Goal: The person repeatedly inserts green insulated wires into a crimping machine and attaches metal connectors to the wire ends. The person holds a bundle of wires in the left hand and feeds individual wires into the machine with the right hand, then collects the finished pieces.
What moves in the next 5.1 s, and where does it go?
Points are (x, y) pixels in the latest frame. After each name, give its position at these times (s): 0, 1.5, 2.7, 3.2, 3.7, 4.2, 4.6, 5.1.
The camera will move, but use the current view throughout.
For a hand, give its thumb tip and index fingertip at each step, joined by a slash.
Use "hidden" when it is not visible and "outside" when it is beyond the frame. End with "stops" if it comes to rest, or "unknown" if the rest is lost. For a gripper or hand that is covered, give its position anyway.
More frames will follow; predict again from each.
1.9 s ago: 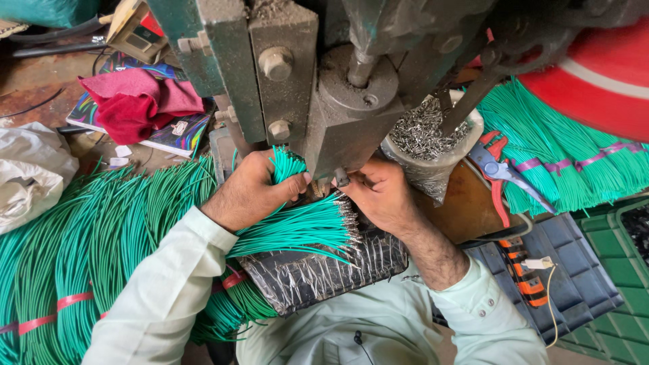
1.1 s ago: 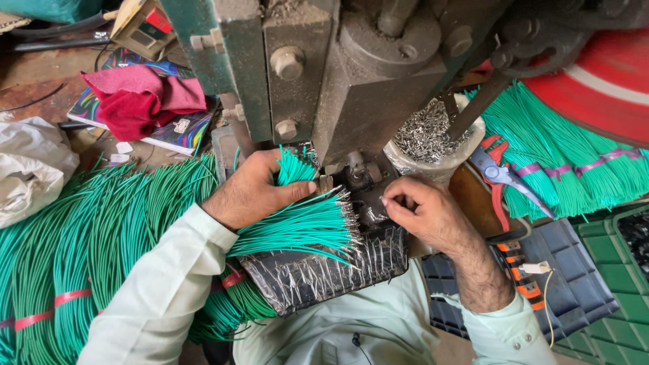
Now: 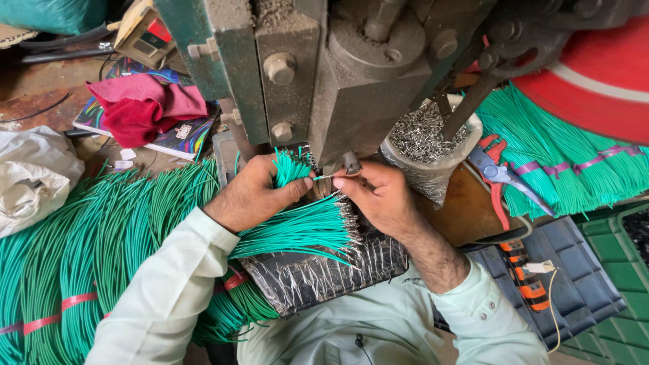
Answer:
left hand: (311, 186)/(310, 187) (310, 189)/(307, 191) (314, 203)/(312, 182) (313, 192)/(309, 190) (312, 189)/(312, 188) (309, 185)/(308, 186) (314, 192)/(312, 191) (313, 191)/(309, 193)
right hand: (340, 185)/(336, 179) (337, 180)/(339, 180) (367, 207)/(362, 200) (366, 190)/(362, 184) (339, 181)/(340, 179) (338, 182)/(337, 178) (385, 222)/(380, 212) (371, 185)/(367, 182)

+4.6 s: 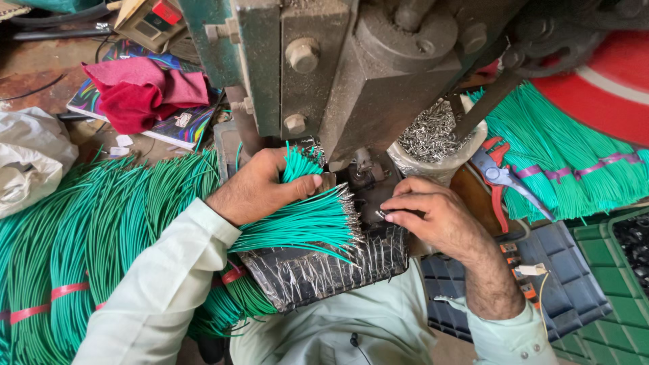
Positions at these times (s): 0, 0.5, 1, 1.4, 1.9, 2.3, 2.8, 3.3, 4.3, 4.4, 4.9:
pinch of small metal connectors: hidden hidden hidden hidden hidden hidden hidden hidden (440, 141) (439, 143) (427, 156)
left hand: (320, 184)/(318, 183) (318, 183)/(314, 185) (318, 182)/(317, 181) (316, 181)/(315, 182) (320, 199)/(318, 176) (319, 186)/(316, 182) (317, 179)/(316, 183) (316, 179)/(315, 183) (318, 203)/(324, 191) (318, 194)/(317, 185) (324, 195)/(319, 181)
right hand: (389, 218)/(385, 207) (377, 179)/(373, 177) (344, 175)/(346, 173) (343, 175)/(349, 178) (371, 203)/(365, 196) (366, 185)/(360, 181) (346, 174)/(347, 172) (342, 174)/(345, 174) (439, 148)/(441, 130) (436, 149)/(436, 133) (428, 150)/(423, 142)

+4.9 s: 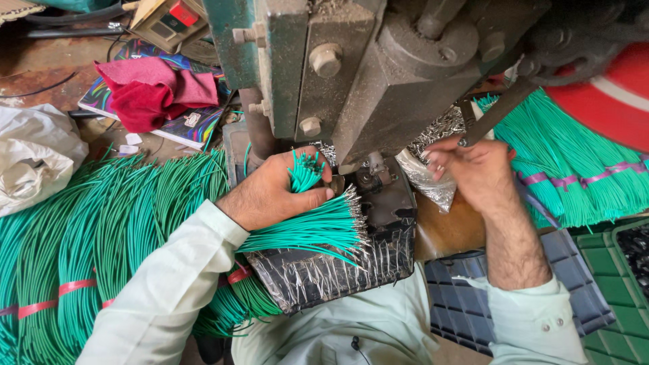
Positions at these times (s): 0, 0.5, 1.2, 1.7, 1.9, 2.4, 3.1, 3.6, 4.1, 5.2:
pinch of small metal connectors: (430, 160) (380, 218) hidden hidden hidden hidden (378, 219) hidden hidden hidden
left hand: (329, 197)/(325, 183) (324, 188)/(324, 187) (313, 189)/(321, 186) (312, 190)/(319, 188) (312, 190)/(321, 185) (311, 188)/(313, 190) (327, 198)/(326, 191) (320, 187)/(324, 186) (321, 185)/(321, 184) (318, 181)/(315, 186)
right hand: (431, 155)/(426, 146) (389, 219)/(379, 210) (359, 178)/(359, 171) (349, 178)/(351, 176) (349, 177)/(352, 180) (352, 178)/(349, 175) (382, 207)/(383, 203) (358, 177)/(356, 173) (350, 179)/(349, 177) (357, 174)/(352, 170)

